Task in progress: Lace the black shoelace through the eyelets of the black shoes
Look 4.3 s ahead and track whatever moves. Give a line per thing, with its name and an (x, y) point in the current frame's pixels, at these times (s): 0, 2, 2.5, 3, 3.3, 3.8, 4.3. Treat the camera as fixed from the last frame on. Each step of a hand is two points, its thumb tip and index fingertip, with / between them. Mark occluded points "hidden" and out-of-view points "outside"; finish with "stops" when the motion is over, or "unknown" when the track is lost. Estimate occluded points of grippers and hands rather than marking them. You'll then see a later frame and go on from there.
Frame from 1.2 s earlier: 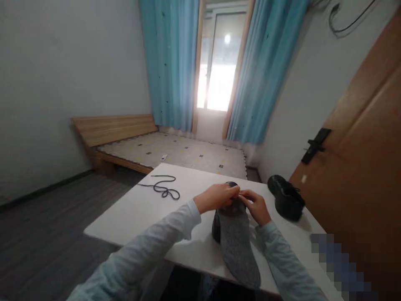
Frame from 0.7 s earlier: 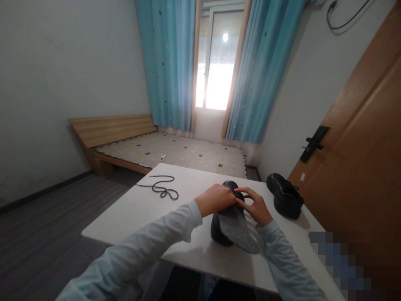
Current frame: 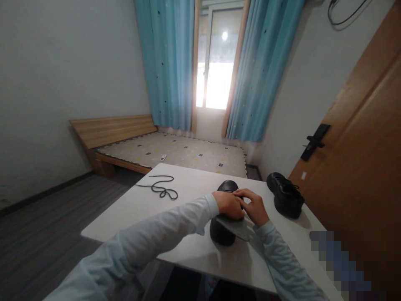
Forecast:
black shoe: (224, 219) (224, 216) (224, 216) (223, 216) (224, 209) stops

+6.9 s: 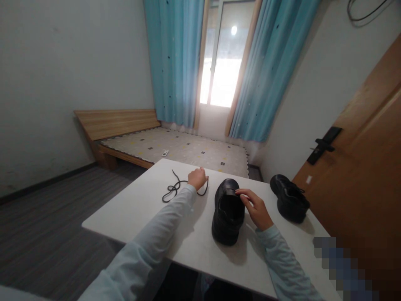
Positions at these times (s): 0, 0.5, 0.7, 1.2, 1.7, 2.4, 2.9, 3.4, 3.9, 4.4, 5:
left hand: (208, 178)/(203, 173) (210, 180)/(208, 178) (214, 178)/(213, 179) (223, 180)/(226, 180) (224, 181)/(223, 181) (216, 185)/(218, 185) (217, 184)/(218, 184) (220, 188)/(221, 187) (222, 187)/(222, 187) (223, 186)/(220, 185) (229, 184)/(231, 186)
right hand: (241, 195)/(236, 194) (242, 196)/(236, 194) (242, 195)/(235, 194) (241, 195)/(233, 194) (230, 183)/(230, 190) (227, 190)/(227, 194) (229, 188)/(228, 186) (227, 190)/(226, 190) (229, 187)/(227, 188) (229, 186)/(229, 190) (234, 184)/(233, 186)

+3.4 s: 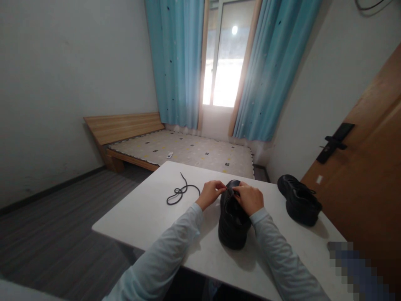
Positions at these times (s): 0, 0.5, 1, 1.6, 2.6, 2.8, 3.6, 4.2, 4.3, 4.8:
black shoelace: (182, 191) (183, 190) (183, 191) (184, 190) (189, 191) stops
left hand: (226, 190)/(226, 189) (228, 189)/(227, 189) (228, 188)/(226, 187) (234, 187)/(237, 188) (233, 170)/(233, 173) (246, 174)/(245, 175) (249, 192)/(249, 193) (248, 191)/(251, 189) (248, 191)/(250, 190) (234, 178)/(235, 177)
right hand: (233, 193)/(232, 192) (235, 189)/(233, 190) (234, 188)/(235, 192) (240, 186)/(239, 188) (252, 193)/(250, 187) (252, 194)/(251, 187) (254, 195)/(252, 189) (248, 196)/(252, 196) stops

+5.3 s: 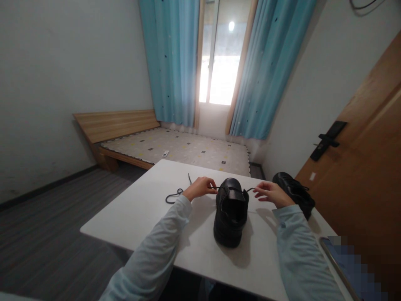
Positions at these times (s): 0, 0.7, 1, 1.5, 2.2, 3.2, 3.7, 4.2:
black shoelace: (212, 189) (207, 195) (210, 194) (210, 197) (213, 201) stops
left hand: (218, 193)/(216, 190) (206, 178)/(200, 181) (210, 185)/(202, 185) (214, 178)/(212, 178) (231, 187)/(228, 186) (232, 189)/(233, 186) (234, 189)/(235, 186) (230, 180)/(229, 181)
right hand: (252, 189)/(257, 190) (280, 172)/(282, 174) (283, 170)/(285, 172) (284, 169)/(282, 171) (239, 181)/(241, 180) (237, 182)/(240, 183) (234, 184)/(237, 187) (249, 181)/(244, 179)

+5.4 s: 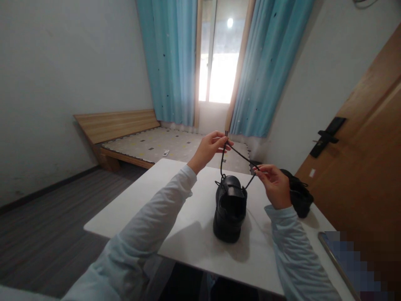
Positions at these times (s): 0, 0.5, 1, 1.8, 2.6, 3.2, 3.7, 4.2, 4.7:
black shoelace: (222, 163) (225, 156) (225, 146) (234, 147) (210, 185) (212, 186) stops
left hand: (230, 137)/(227, 140) (233, 113)/(233, 117) (237, 91)/(237, 94) (251, 90)/(254, 96) (221, 164)/(219, 162) (217, 179)/(217, 179) (216, 182)/(217, 183) (219, 185)/(220, 184) (222, 187)/(222, 185)
right hand: (257, 172)/(258, 171) (231, 193)/(236, 175) (230, 193)/(236, 174) (232, 192)/(238, 173) (235, 189)/(225, 183) (232, 189)/(226, 188) (233, 189)/(228, 190) (233, 189)/(228, 190) (230, 188)/(227, 185)

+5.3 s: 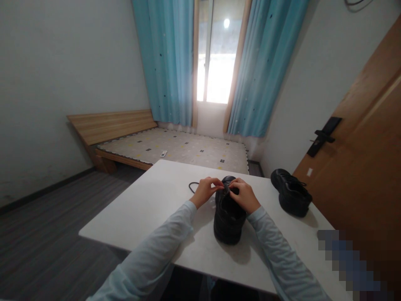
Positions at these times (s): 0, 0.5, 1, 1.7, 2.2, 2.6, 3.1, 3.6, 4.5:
black shoelace: (214, 186) (214, 187) (213, 183) (215, 188) (238, 180) (239, 181) (243, 181) (243, 182) (243, 186)
left hand: (224, 187)/(223, 187) (223, 189)/(224, 186) (215, 184)/(218, 179) (214, 181)/(213, 176) (222, 186)/(219, 189) (224, 184)/(219, 182) (225, 187)/(226, 182) (228, 194)/(232, 182) (234, 197)/(244, 194)
right hand: (229, 190)/(227, 190) (230, 189)/(229, 191) (232, 186)/(232, 188) (245, 177)/(246, 180) (256, 170)/(257, 173) (266, 168)/(266, 171) (293, 164)/(292, 167) (301, 165)/(300, 167) (249, 185)/(244, 185)

